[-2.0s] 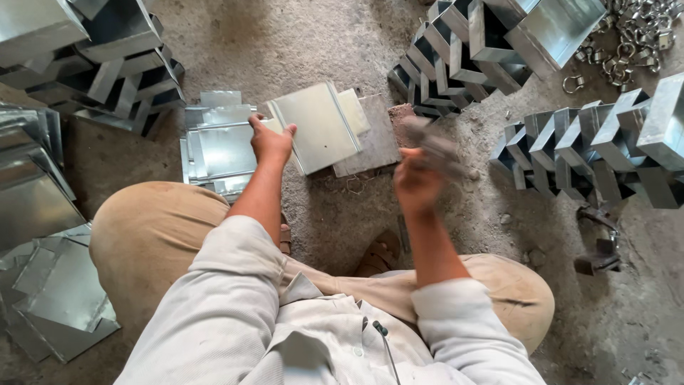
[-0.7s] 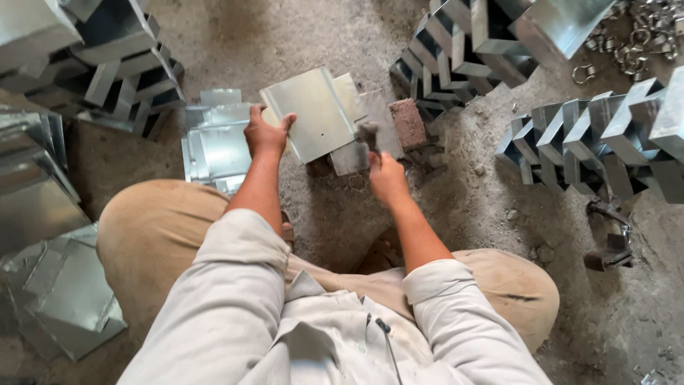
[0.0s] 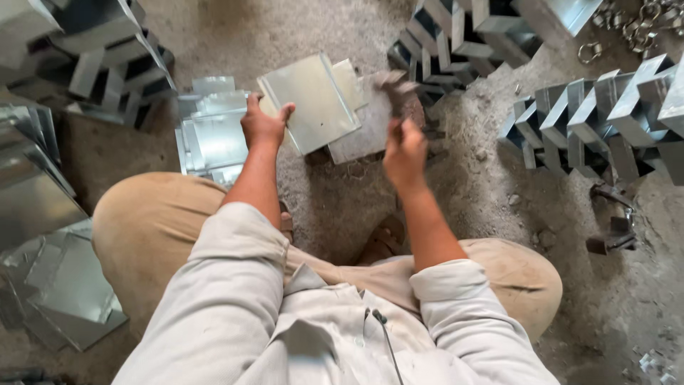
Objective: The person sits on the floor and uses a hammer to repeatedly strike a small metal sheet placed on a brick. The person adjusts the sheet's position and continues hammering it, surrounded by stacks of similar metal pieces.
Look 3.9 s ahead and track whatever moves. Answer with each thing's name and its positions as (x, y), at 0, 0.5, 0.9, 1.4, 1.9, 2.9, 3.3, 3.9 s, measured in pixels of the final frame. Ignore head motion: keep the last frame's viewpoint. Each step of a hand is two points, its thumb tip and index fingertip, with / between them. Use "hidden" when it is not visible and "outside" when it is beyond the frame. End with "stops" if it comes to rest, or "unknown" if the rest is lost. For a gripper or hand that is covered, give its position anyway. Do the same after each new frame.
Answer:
claw hammer: (398, 105) (377, 131) (435, 144) (500, 151) (520, 114) (392, 119) (395, 136) (395, 125)
tabbed metal sheet with a small hole: (309, 104) (312, 116) (319, 113) (321, 117) (321, 119) (319, 123) (320, 123) (324, 118)
left hand: (296, 111)/(262, 103) (298, 115)/(264, 104) (303, 115)/(271, 106) (301, 116)/(276, 106) (301, 121)/(275, 106) (297, 126)/(274, 106) (297, 123)/(274, 103) (300, 121)/(276, 101)
right hand: (394, 129)/(394, 139) (380, 135)/(386, 144) (404, 151)/(400, 149) (457, 165)/(443, 148) (482, 148)/(459, 139) (392, 140)/(392, 153) (389, 159)/(389, 168) (393, 149)/(394, 155)

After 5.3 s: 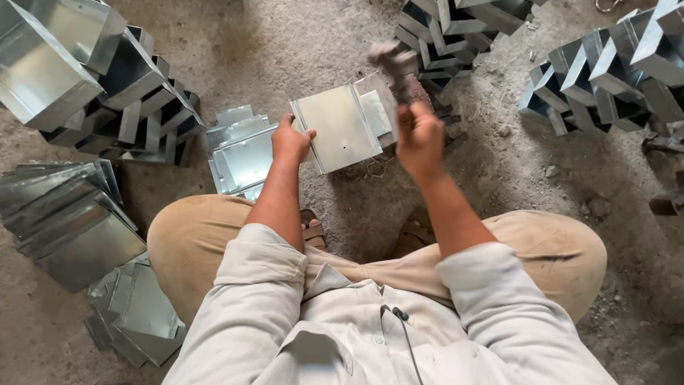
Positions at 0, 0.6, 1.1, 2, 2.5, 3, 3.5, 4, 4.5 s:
claw hammer: (401, 88) (416, 73) (378, 112) (488, 114) (465, 71) (401, 74) (377, 106) (369, 119) (424, 112)
tabbed metal sheet with a small hole: (336, 128) (336, 130) (335, 137) (340, 137) (337, 136) (341, 139) stops
right hand: (402, 111)/(408, 130) (419, 110)/(414, 125) (382, 124)/(394, 138) (434, 129)/(426, 129) (443, 109)/(432, 113) (402, 106)/(409, 123) (382, 127)/(392, 139) (380, 132)/(388, 140) (400, 132)/(395, 126)

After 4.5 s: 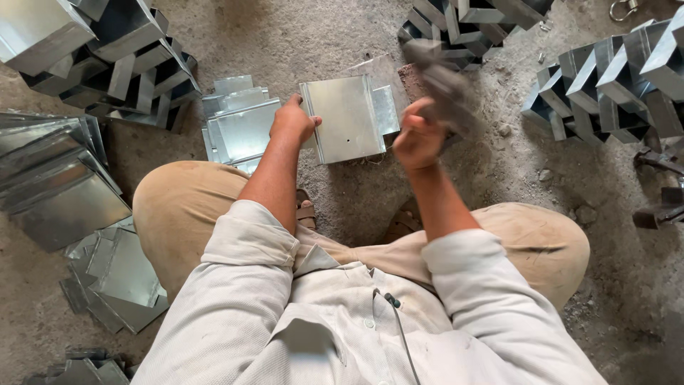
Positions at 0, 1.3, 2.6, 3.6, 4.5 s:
claw hammer: (438, 94) (392, 83) (382, 74) (385, 81) (511, 54)
tabbed metal sheet with a small hole: (342, 119) (342, 114) (341, 112) (344, 115) (361, 103)
left hand: (319, 121)/(298, 98) (317, 119)/(297, 96) (319, 117)/(297, 93) (322, 118)/(299, 96) (320, 124)/(327, 123)
right hand: (411, 113)/(406, 106) (388, 112)/(398, 114) (388, 99)/(398, 104) (390, 108)/(401, 112) (495, 77)/(478, 99)

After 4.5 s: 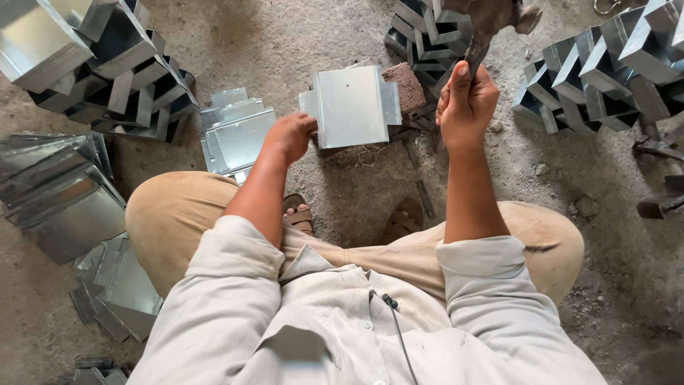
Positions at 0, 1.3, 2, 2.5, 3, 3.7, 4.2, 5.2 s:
claw hammer: (478, 45) (388, 91) (446, 69) (414, 67) (394, 88) (451, 56) (413, 64) (382, 99)
tabbed metal sheet with a small hole: (349, 107) (317, 104) (324, 104) (326, 105) (326, 110) (332, 113) (331, 116) (332, 119)
left hand: (311, 130)/(317, 129) (303, 115)/(260, 116) (308, 118)/(262, 118) (310, 123)/(261, 111) (310, 128)/(272, 95) (315, 130)/(282, 97) stops
right hand: (464, 67)/(453, 90) (387, 115)/(395, 119) (428, 97)/(424, 106) (408, 99)/(409, 110) (396, 108)/(401, 119) (433, 96)/(427, 103) (412, 99)/(411, 111) (384, 115)/(394, 122)

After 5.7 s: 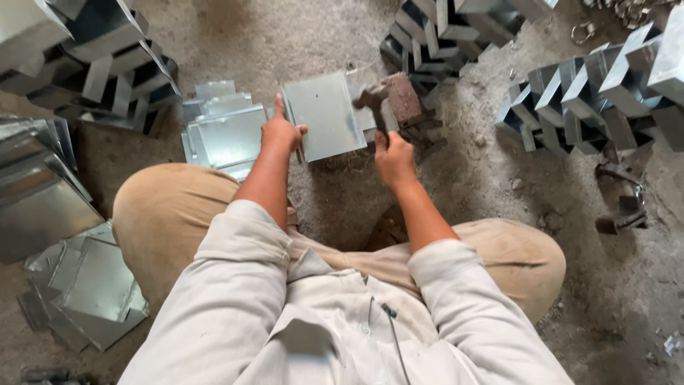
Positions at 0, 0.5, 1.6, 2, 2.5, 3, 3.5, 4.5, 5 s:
claw hammer: (377, 113) (371, 120) (386, 103) (496, 101) (484, 59) (427, 58) (386, 70) (366, 99) (378, 87)
left hand: (305, 134)/(276, 97) (306, 133)/(281, 97) (306, 135)/(286, 102) stops
right hand: (380, 127)/(387, 136) (378, 134)/(388, 137) (385, 129)/(392, 132) (443, 115)/(431, 114) (450, 96)/(440, 104) (419, 85)/(415, 100) (391, 103)/(395, 115) (375, 118)/(384, 119) (381, 112)/(388, 116)

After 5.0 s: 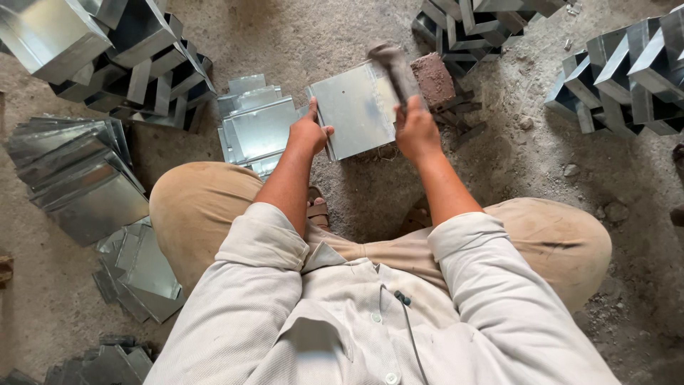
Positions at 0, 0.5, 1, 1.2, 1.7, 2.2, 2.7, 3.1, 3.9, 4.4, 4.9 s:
claw hammer: (394, 75) (426, 61) (459, 39) (383, 73) (384, 76) (440, 37) (391, 99) (398, 118) (441, 97) (508, 54) (408, 89)
tabbed metal sheet with a small hole: (353, 111) (353, 113) (355, 113) (351, 113) (351, 112) (326, 106) (327, 104) (327, 100) (328, 76) (374, 133) (369, 133)
left hand: (330, 131)/(310, 97) (330, 132)/(310, 98) (332, 131)/(311, 97) (331, 132)/(310, 97) (329, 131)/(307, 97) (309, 124)/(270, 120) (311, 122)/(272, 122) (312, 121)/(271, 123) (303, 84)/(289, 73) (332, 150)/(352, 138) (328, 150)/(349, 136)
right hand: (398, 101)/(406, 105) (410, 87)/(409, 89) (426, 71)/(425, 70) (397, 96)/(404, 97) (396, 102)/(406, 105) (428, 86)/(431, 103) (402, 135)/(415, 141) (408, 143)/(419, 147) (437, 126)/(437, 146) (483, 95)/(487, 87) (413, 109)/(422, 95)

